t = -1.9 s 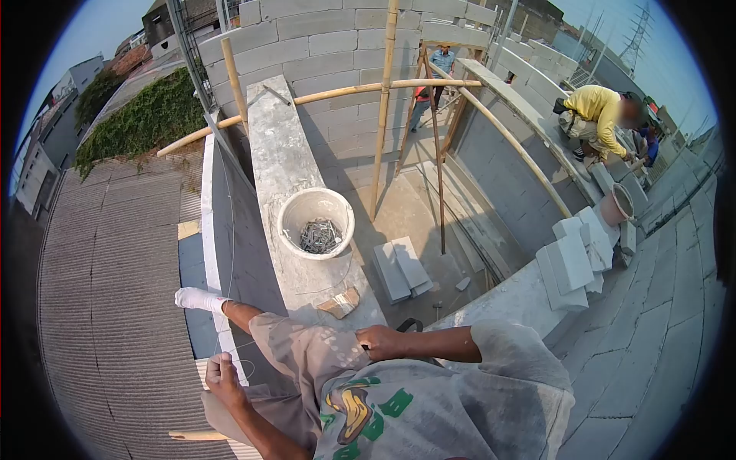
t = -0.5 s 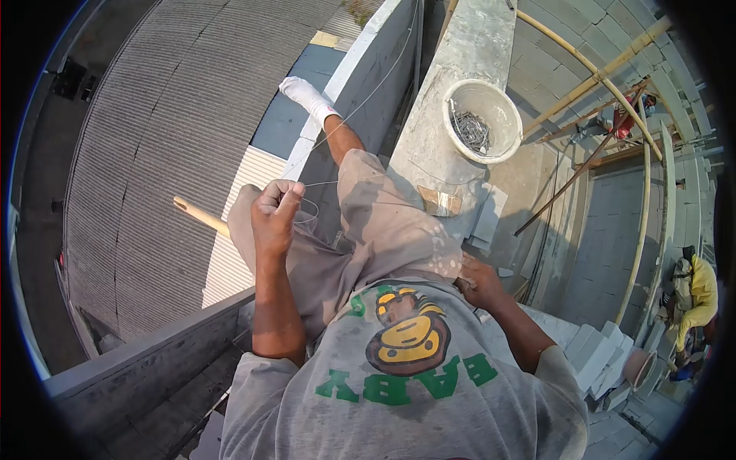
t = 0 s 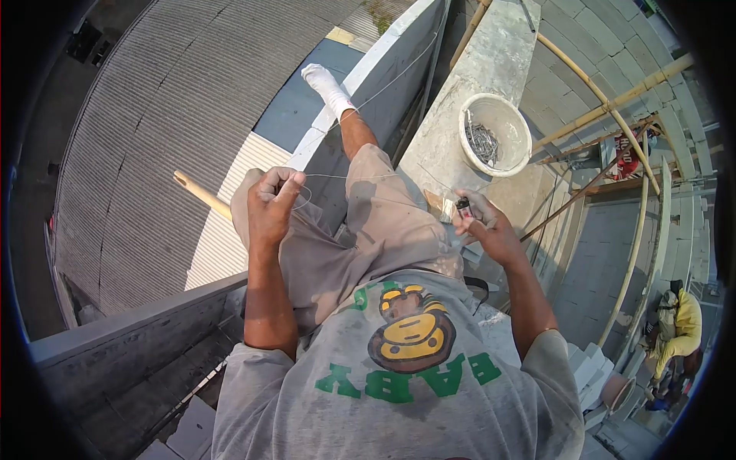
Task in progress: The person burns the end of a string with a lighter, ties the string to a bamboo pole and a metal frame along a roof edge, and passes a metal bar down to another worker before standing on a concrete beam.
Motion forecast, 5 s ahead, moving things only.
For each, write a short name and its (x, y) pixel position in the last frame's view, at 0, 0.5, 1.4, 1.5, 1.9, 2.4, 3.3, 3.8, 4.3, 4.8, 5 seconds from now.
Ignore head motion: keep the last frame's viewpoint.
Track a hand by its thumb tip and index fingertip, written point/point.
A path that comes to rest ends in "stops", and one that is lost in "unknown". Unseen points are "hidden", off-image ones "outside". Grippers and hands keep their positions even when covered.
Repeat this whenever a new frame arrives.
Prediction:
thin white string: (320, 176) (314, 188) (298, 205) (301, 205) (304, 199) (298, 189) (364, 176) (359, 179) stops
small pink lighter: (465, 210) (344, 221) (321, 188) (326, 198) (329, 195) (324, 189) (386, 194) (377, 193) stops
left hand: (304, 175)/(302, 183) (292, 190)/(291, 199) (284, 206)/(284, 215) (286, 205)/(286, 214) (289, 199)/(287, 201) (285, 186)/(300, 193) (351, 169)/(354, 183) (346, 176)/(348, 189) stops
right hand: (467, 222)/(460, 197) (340, 216)/(333, 204) (313, 201)/(316, 198) (318, 210)/(323, 208) (316, 207)/(323, 206) (305, 200)/(306, 201) (383, 176)/(374, 189) (378, 174)/(371, 198) stops

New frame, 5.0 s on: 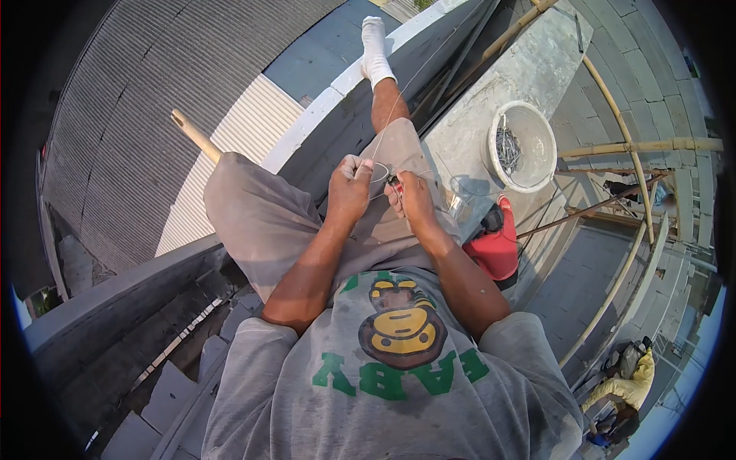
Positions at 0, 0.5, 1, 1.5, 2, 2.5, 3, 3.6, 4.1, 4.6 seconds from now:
thin white string: (378, 168) (379, 167) (388, 157) (422, 141) (431, 126) (267, 112) (242, 126) (246, 135) (227, 151) (255, 137)
small pink lighter: (396, 186) (395, 186) (388, 172) (406, 151) (480, 167) (505, 238) (507, 253) (458, 310) (455, 273) (511, 179)
left hand: (368, 162)/(366, 176) (369, 162)/(366, 177) (380, 149)/(382, 162) (410, 138)/(411, 150) (403, 124)/(397, 137) (200, 75)/(207, 77) (142, 118)/(151, 109) (152, 121)/(162, 117) (144, 145)/(154, 140) (149, 143)/(159, 141)
right hand: (402, 170)/(389, 191) (402, 170)/(389, 192) (399, 173)/(395, 176) (427, 164)/(421, 164) (498, 180)/(500, 184) (504, 236)/(506, 240) (521, 261)/(515, 256) (457, 324)/(457, 315) (454, 287)/(453, 279) (516, 195)/(519, 194)

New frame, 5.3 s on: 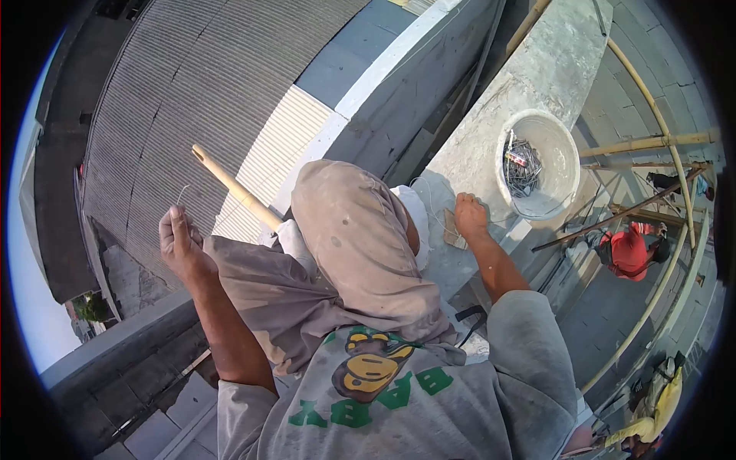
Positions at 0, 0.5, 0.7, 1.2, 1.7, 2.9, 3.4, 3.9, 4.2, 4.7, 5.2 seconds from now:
thin white string: (184, 193) (166, 243) (175, 248) (184, 262) (204, 147) (239, 208) (244, 274) (264, 210) (224, 246) (228, 250) (239, 254)
short piece of tie wire: hidden (406, 121) (277, 124) (209, 217) (223, 120) hidden (231, 241) hidden hidden hidden hidden
left hand: (174, 213)/(183, 211) (137, 253)/(139, 253) (141, 281)/(141, 279) (155, 291)/(156, 290) (171, 276)/(175, 275) (211, 288)/(220, 290) (228, 293)/(233, 291) (229, 288)/(229, 286) (216, 257)/(222, 246) (222, 257)/(231, 264) (229, 268)/(233, 276)
right hand: (457, 208)/(461, 201) (406, 140)/(410, 139) (266, 128)/(271, 121) (217, 221)/(226, 209) (225, 127)/(236, 120) (288, 168)/(289, 166) (232, 240)/(237, 234) (231, 244)/(232, 243) (236, 247)/(236, 245) (244, 247)/(243, 245) (254, 237)/(256, 235)

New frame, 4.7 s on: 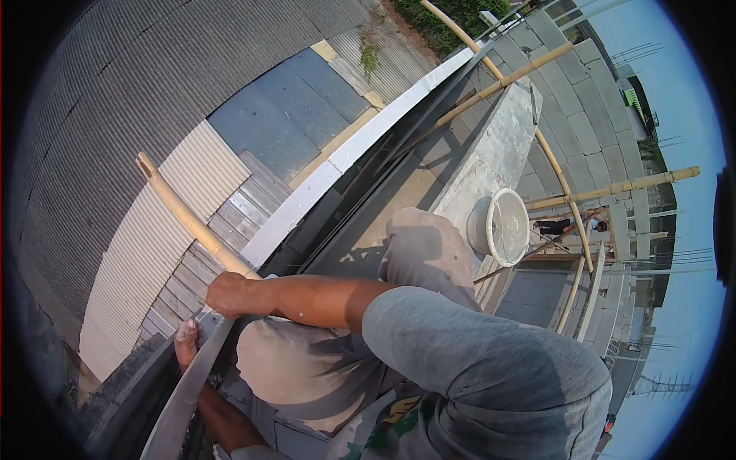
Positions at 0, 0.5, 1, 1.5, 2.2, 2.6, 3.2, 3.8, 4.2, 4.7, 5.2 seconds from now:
thin white string: (201, 313) (214, 318) (183, 290) (234, 258) (254, 246) (267, 246) (226, 284) (178, 317) (169, 326) (271, 276) (271, 411)
short piece of tie wire: hidden hidden (178, 275) (248, 159) (286, 156) (297, 146) (254, 188) (163, 314) (145, 292) (146, 346) (259, 404)
left hand: (188, 321)/(198, 331) (193, 337)/(200, 348) (194, 340)/(200, 344) (194, 342)/(200, 344) (191, 334)/(196, 334) (199, 341)/(200, 341) (195, 334)/(201, 337) (172, 318)/(182, 323) (163, 346)/(165, 340) (226, 382)/(219, 357) (235, 425)/(230, 392)
right hand: (232, 309)/(228, 306) (248, 297)/(247, 293) (200, 280)/(205, 272) (263, 178)/(279, 184) (296, 171)/(310, 175) (298, 167)/(312, 174) (260, 207)/(271, 205) (179, 321)/(178, 309) (159, 304)/(163, 295) (177, 379)/(179, 359) (285, 433)/(273, 382)

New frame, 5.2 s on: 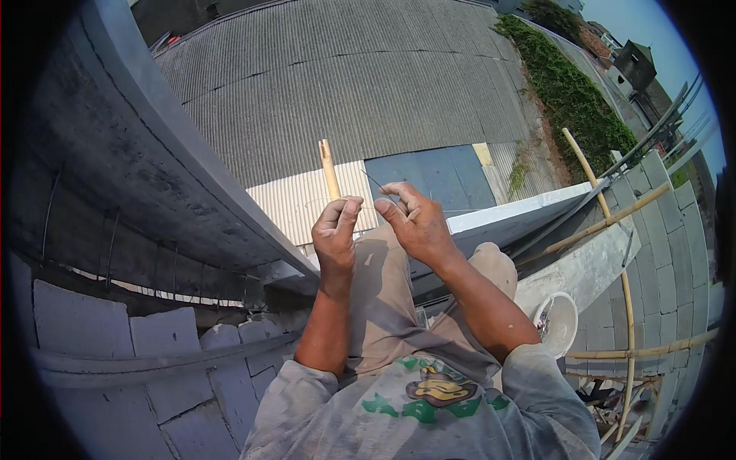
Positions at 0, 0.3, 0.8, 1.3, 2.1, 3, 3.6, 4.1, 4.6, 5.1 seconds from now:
thin white string: (374, 209) (420, 203) (424, 218) (422, 200) (445, 223) (432, 212) (430, 212) (427, 214) (413, 215) (412, 223)
short piece of tie wire: (382, 190) (429, 219) (448, 226) (445, 222) (449, 228) (443, 222) (440, 224) (437, 231) (426, 231) (423, 235)
left hand: (353, 205)/(360, 201) (393, 201)/(391, 195) (415, 219)/(415, 216) (431, 216)/(434, 217) (442, 227)/(446, 231) (435, 217)/(437, 227) (433, 221)/(434, 228) (431, 227)/(431, 234) (424, 236)/(419, 241) (424, 242)/(420, 248)
right hand: (381, 202)/(388, 197) (415, 218)/(426, 225) (438, 223)/(445, 224) (453, 222)/(441, 213) (455, 229)/(455, 224) (448, 209)/(446, 215) (446, 211)/(445, 218) (442, 218)/(441, 226) (429, 222)/(436, 234) (430, 230)/(437, 236)

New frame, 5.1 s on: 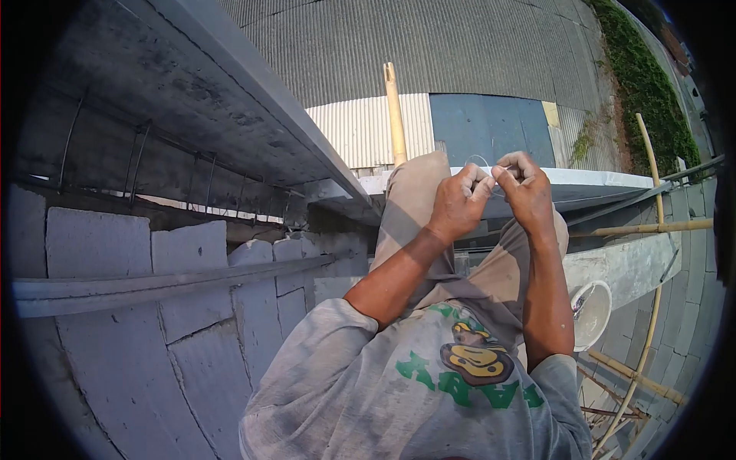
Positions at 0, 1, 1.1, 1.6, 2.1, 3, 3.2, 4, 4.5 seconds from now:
thin white string: (481, 159) (481, 163) (480, 160) (487, 179) (481, 183) (526, 138) (493, 152) (478, 154) (496, 142)
short piece of tie wire: (491, 175) (490, 184) (490, 184) (484, 181) (475, 185) (471, 144) (478, 142) (472, 156) (481, 166)
left hand: (491, 183)/(484, 189) (482, 173)/(485, 181) (481, 171)/(483, 177) (473, 171)/(475, 177) (473, 177)/(475, 187) (457, 152)/(465, 150) (458, 145)/(470, 148) (458, 151)/(471, 168) (469, 162)/(476, 182)
right hand: (499, 171)/(505, 180) (502, 179)/(502, 184) (505, 179)/(503, 184) (506, 169)/(499, 172) (495, 170)/(487, 167) (515, 151)/(507, 161) (491, 170)/(492, 184) (481, 167)/(488, 179) (496, 155)/(492, 161)

